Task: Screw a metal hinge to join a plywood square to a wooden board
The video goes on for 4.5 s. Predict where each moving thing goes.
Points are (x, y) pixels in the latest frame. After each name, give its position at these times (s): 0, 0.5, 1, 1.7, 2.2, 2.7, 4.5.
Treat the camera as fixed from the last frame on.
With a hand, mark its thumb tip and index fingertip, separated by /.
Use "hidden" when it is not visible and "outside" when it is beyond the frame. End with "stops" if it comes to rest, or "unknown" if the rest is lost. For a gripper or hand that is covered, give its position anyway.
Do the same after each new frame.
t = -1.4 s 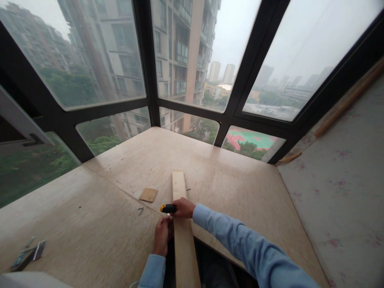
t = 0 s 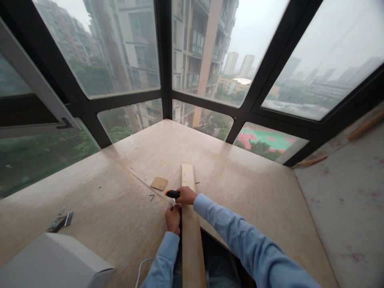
long wooden board: (190, 219) (190, 219) (191, 218) (205, 204) (208, 198) (209, 197) (186, 189)
black and yellow screwdriver: (175, 195) (182, 187) (219, 199) (237, 207) (226, 205) (217, 199) (183, 178)
right hand: (177, 202)/(175, 198) (177, 191)/(177, 188) (212, 197)/(211, 195) (235, 204)/(237, 200) (225, 203)/(227, 197) (216, 198)/(217, 190) (182, 181)/(188, 176)

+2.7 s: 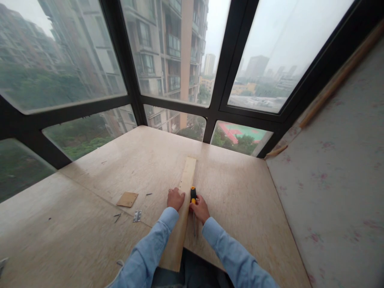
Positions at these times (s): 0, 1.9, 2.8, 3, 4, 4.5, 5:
long wooden board: (183, 205) (157, 201) (161, 194) (161, 194) (161, 194) (161, 194) (163, 190)
black and yellow screwdriver: (194, 205) (156, 188) (141, 187) stops
left hand: (183, 193)/(178, 190) (151, 217)/(151, 209) (154, 205)/(156, 203) (190, 229)/(187, 236) (210, 235)/(203, 242) (163, 196)/(160, 197) (170, 191)/(160, 181)
right hand: (190, 205)/(192, 196) (153, 194)/(160, 186) (218, 232)/(216, 231) (239, 242)/(237, 246) (245, 246)/(242, 251) unknown

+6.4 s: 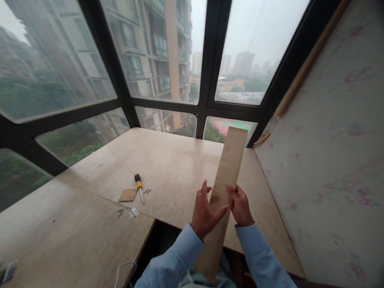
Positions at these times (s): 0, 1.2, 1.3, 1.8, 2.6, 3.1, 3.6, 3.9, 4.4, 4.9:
long wooden board: (223, 194) (246, 215) (246, 215) (245, 216) (243, 217) (241, 212) stops
small metal hinge: (133, 213) (133, 213) (133, 213) (133, 213) (133, 213) (133, 213) (133, 213) (134, 215) (134, 217) (147, 211)
left hand: (225, 207)/(205, 181) (240, 254)/(237, 251) (243, 257)/(239, 253) (248, 258)/(244, 251) (245, 262)/(240, 256) (197, 229)/(196, 234) (135, 220)/(133, 211) (135, 218)/(133, 210) (135, 220)/(131, 215) (151, 204)/(147, 207)
right hand: (227, 186)/(225, 184) (245, 194)/(244, 195) (245, 193)/(243, 194) (242, 194)/(241, 194) (233, 215)/(245, 202) (235, 214)/(248, 204) stops

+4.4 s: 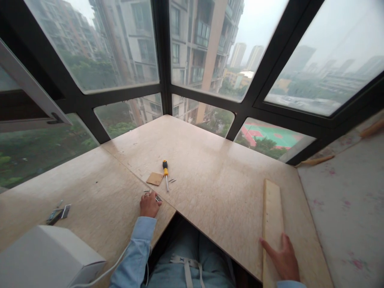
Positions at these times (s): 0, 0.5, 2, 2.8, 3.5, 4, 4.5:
small metal hinge: (158, 199) (174, 200) (253, 213) (253, 214) (252, 214) (254, 216) (251, 219)
left hand: (158, 202)/(155, 196) (178, 195)/(173, 195) (256, 215)/(251, 207) (256, 215)/(251, 206) (255, 221)/(251, 206) (257, 216)/(251, 208) (259, 217)/(247, 210)

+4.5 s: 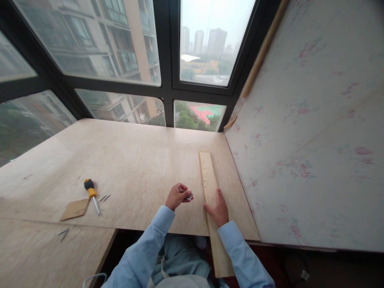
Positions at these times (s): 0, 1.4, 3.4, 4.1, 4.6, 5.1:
small metal hinge: (189, 197) (204, 183) stops
left hand: (194, 191)/(186, 189) (204, 180)/(204, 179) (207, 181)/(204, 180) stops
right hand: (206, 203)/(218, 189) (206, 203)/(217, 188) (213, 185)/(216, 180) (209, 181)/(211, 175) stops

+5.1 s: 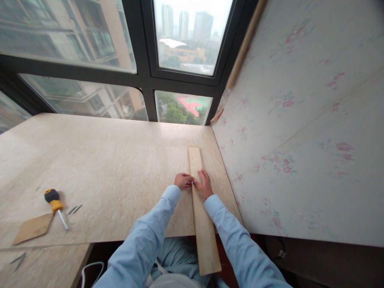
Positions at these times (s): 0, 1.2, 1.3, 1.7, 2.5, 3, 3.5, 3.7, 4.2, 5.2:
small metal hinge: (192, 182) (192, 182) (192, 182) (192, 180) (193, 179) (192, 179) (192, 179) (192, 180) (189, 180) (184, 185)
left hand: (195, 179)/(190, 177) (193, 179)/(191, 178) (193, 179)/(191, 178) (192, 179)/(191, 178) (196, 182)/(191, 177) (195, 183)/(191, 177) (194, 181)/(191, 177) (193, 181)/(191, 177) (192, 183)/(190, 177) (187, 182)/(183, 181)
right hand: (195, 181)/(198, 172) (195, 180)/(195, 173) (195, 180)/(196, 173) (195, 180)/(196, 173) (195, 179)/(202, 169) (195, 179)/(200, 170) (194, 179)/(200, 170) (195, 178)/(201, 170) (197, 182)/(202, 171) (194, 199)/(203, 182)

